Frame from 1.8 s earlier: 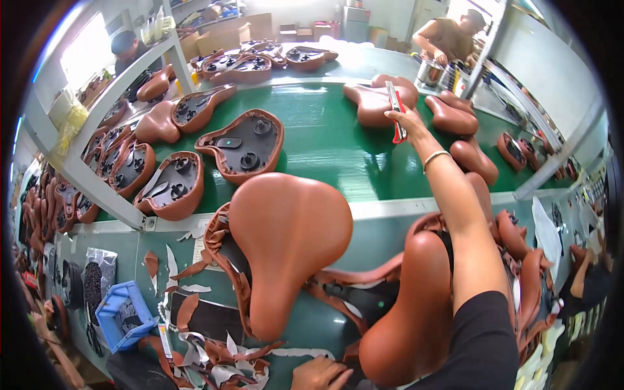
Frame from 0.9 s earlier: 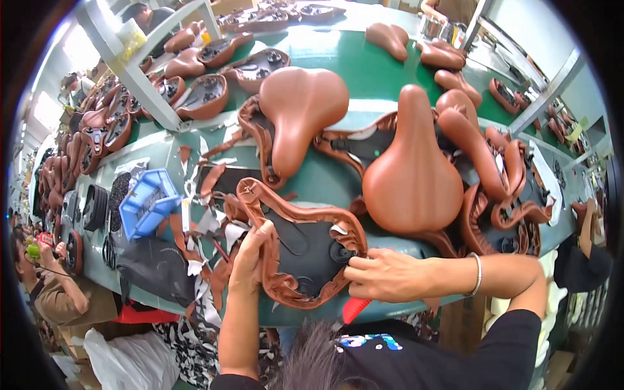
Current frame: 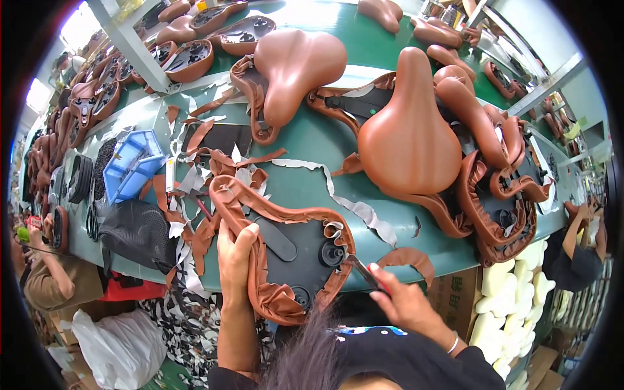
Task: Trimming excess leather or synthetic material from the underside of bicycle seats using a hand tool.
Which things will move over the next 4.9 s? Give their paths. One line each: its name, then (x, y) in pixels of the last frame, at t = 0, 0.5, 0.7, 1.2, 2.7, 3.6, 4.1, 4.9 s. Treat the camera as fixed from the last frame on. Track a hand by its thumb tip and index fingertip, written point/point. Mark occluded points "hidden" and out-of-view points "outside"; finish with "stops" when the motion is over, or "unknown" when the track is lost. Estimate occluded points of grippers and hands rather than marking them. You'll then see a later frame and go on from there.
red utility knife: (369, 277) (391, 178) (355, 203) (362, 238) (395, 226) (404, 231) (509, 139) (353, 6)
brown bicycle seat: (289, 255) (298, 244) (295, 248) (301, 244) (328, 236) (320, 241) (210, 101) (229, 42)
brown bicycle seat: (380, 13) (380, 13) (380, 13) (380, 13) (380, 13) (380, 13) (380, 13) outside
brown leather strip: hidden (367, 203) (323, 210) (270, 191) hidden hidden hidden hidden
left hand: (254, 224)/(253, 219) (273, 246)/(240, 222) (323, 219)/(326, 197) (284, 186)/(296, 201) (309, 251)/(295, 232) (330, 285)/(304, 256) (179, 116)/(199, 95) (367, 186)/(361, 188)
right hand: (377, 289)/(381, 255) (371, 207)/(384, 167) (359, 233)/(363, 186) (373, 264)/(368, 232) (406, 244)/(397, 212) (392, 252)/(419, 216) (481, 147)/(491, 122) (345, 2)/(348, 1)

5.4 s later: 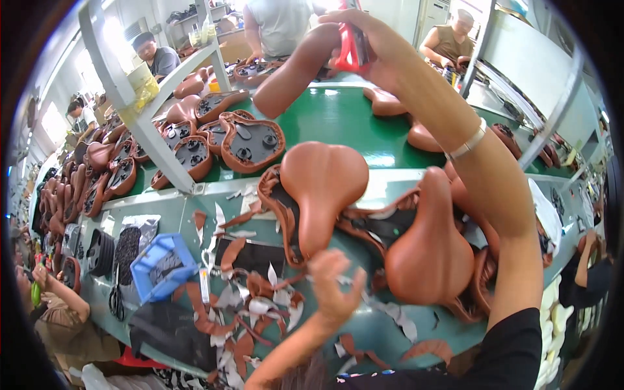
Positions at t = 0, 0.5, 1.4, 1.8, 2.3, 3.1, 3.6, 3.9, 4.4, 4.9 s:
red utility knife: (351, 44) (409, 312) (411, 342) (374, 323) (390, 335) (373, 343) (389, 377) (352, 308) (378, 304) (378, 348)
brown bicycle seat: (297, 70) (317, 338) (325, 362) (336, 363) (337, 362) (308, 350) (318, 364) (322, 360) (330, 342) (323, 343)
left hand: (363, 271)/(346, 261) (292, 335)/(282, 310) (303, 360)/(294, 348) (348, 353)/(334, 342) (348, 339)/(343, 344) (295, 371)/(282, 339) outside/(292, 378) (299, 383)/(314, 380) (341, 312)/(333, 311) (234, 299)/(246, 294)
right hand: (340, 14)/(326, 22) (411, 332)/(408, 300) (393, 364)/(408, 333) (372, 345)/(378, 311) (402, 354)/(390, 335) (385, 358)/(380, 334) (392, 386)/(397, 359) (353, 330)/(352, 302) (388, 315)/(379, 292) (393, 359)/(392, 334)

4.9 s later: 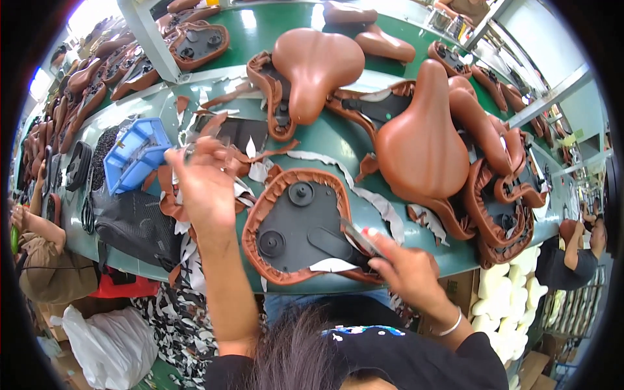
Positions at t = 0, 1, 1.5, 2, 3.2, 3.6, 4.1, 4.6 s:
red utility knife: (363, 241) (411, 247) outside (391, 18) (381, 217) (373, 264) (412, 174) (393, 220)
brown bicycle seat: (300, 228) (310, 227) (230, 46) (237, 37) stops
brown bicycle seat: (385, 45) (385, 45) (385, 45) (368, 13) (312, 224) (306, 246) (300, 256) (314, 246)
brown leather strip: hidden hidden hidden hidden hidden hidden (384, 193) (315, 179)
left hand: (206, 157)/(219, 152) (290, 193)/(272, 187) (204, 91)/(219, 94) (324, 156)/(320, 155) (312, 181)/(304, 161) (277, 204)/(277, 199) (251, 246)/(225, 235) (336, 198)/(340, 201)
right hand: (379, 258)/(378, 224) (395, 263)/(390, 239) outside (382, 3)/(386, 4) (394, 255)/(377, 215) (376, 288)/(377, 258) (389, 198)/(409, 165) (397, 244)/(397, 208)

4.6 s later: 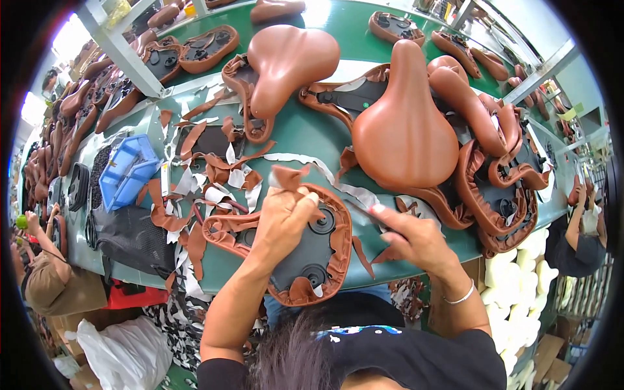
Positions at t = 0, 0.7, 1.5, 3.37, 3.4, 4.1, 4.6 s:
red utility knife: (374, 214) (390, 244) (347, 212) outside outside (377, 14) (355, 208)
brown bicycle seat: (294, 246) (302, 255) (296, 234) outside (195, 31) stops
brown bicycle seat: (396, 28) (396, 28) (396, 28) (396, 28) (396, 28) (360, 2) (275, 189)
left hand: (310, 196)/(317, 199) (284, 214)/(272, 218) (311, 202)/(305, 202) (348, 206)/(344, 203) (349, 202)/(345, 198) (334, 165)/(328, 173) (251, 169)/(255, 144)
right hand: (382, 238)/(376, 201) (377, 265)/(384, 225) (370, 243)/(358, 212) (328, 2)/outside (326, 2)/outside (362, 5)/(367, 9) (345, 231)/(343, 210)

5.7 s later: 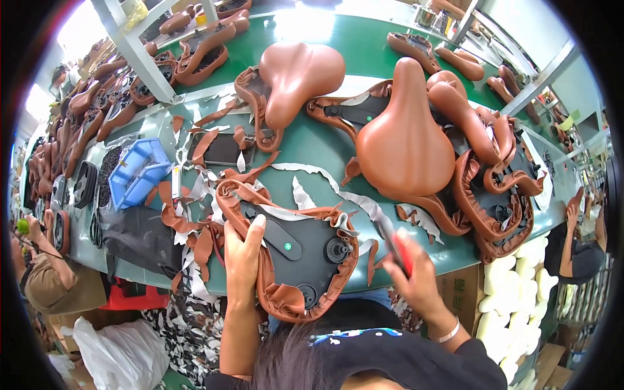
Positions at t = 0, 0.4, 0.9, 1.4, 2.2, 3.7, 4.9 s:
red utility knife: (397, 248) (401, 204) (365, 225) (370, 235) (361, 230) (363, 251) (410, 230)
brown bicycle seat: (295, 253) (307, 248) (311, 245) (314, 234) (295, 231) (312, 236) (287, 91)
brown leather strip: hidden (378, 215) (339, 214) (320, 172) hidden hidden hidden
left hand: (262, 216)/(257, 203) (289, 242)/(266, 209) (326, 200)/(328, 211) (334, 207)/(319, 201) (275, 251)/(261, 215) (236, 181)/(244, 186) (194, 105)/(192, 98)
right hand: (379, 272)/(387, 236) (383, 225)/(399, 184) (379, 254)/(372, 223) (379, 256)/(377, 225) (373, 256)/(370, 223) (370, 278)/(365, 245) (396, 238)/(407, 220)

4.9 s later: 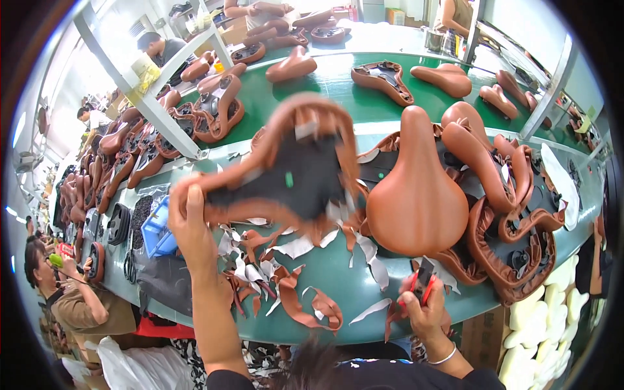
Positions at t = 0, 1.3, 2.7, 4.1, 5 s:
red utility knife: (421, 285) (390, 327) (367, 309) (386, 312) (332, 63)
brown bicycle seat: (288, 171) (273, 102) (273, 102) hidden hidden
brown bicycle seat: hidden (317, 317) (308, 312) (308, 312) (249, 93)
left hand: (207, 187)/(206, 177) (285, 287)/(285, 289) (272, 264)/(284, 275) (263, 255)/(270, 265) (335, 248)/(334, 238)
right hand: (407, 293)/(418, 276) (393, 345)/(398, 317) (379, 326)/(379, 300) (396, 339)/(392, 311) (320, 75)/(333, 63)

